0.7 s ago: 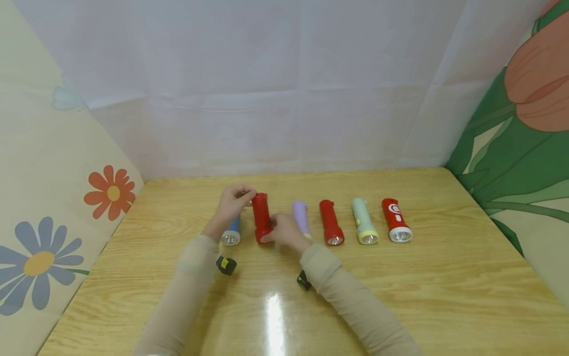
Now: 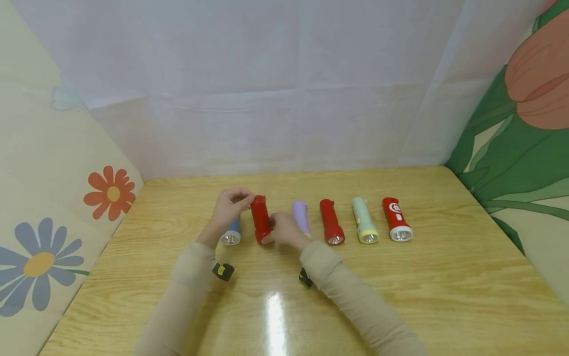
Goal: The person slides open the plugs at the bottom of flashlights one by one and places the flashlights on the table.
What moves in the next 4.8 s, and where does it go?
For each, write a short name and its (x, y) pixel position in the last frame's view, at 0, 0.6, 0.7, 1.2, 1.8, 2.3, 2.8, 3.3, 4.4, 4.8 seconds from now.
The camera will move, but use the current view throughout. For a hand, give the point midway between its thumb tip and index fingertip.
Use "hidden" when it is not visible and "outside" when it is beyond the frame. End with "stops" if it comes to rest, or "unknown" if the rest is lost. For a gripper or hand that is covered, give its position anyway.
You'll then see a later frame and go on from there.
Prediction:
left hand: (255, 197) (256, 201) (256, 202) (258, 205) (258, 211) stops

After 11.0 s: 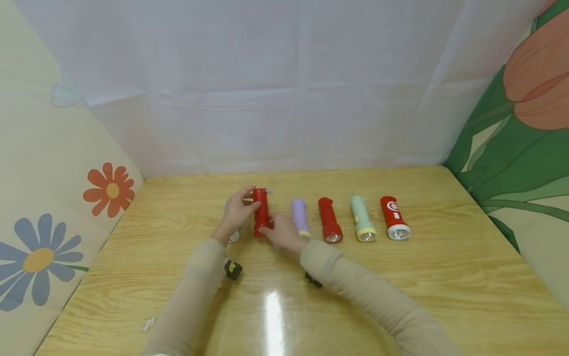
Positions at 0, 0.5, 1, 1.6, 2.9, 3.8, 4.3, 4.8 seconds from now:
left hand: (259, 195) (259, 196) (260, 198) (261, 201) (263, 201) (268, 198) (265, 202) (267, 205)
right hand: (262, 225) (262, 229) (263, 229) (265, 230) (270, 227) (290, 211) (306, 215) (309, 224)

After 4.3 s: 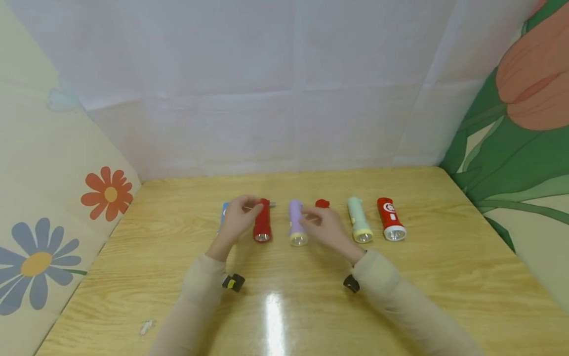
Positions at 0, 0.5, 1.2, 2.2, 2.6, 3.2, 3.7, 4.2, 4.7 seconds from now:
left hand: (262, 204) (264, 207) (269, 205) (289, 200) (293, 201) (295, 204) (294, 201) stops
right hand: (303, 216) (306, 226) (302, 236) (303, 236) (303, 236) (303, 237) (301, 237) stops

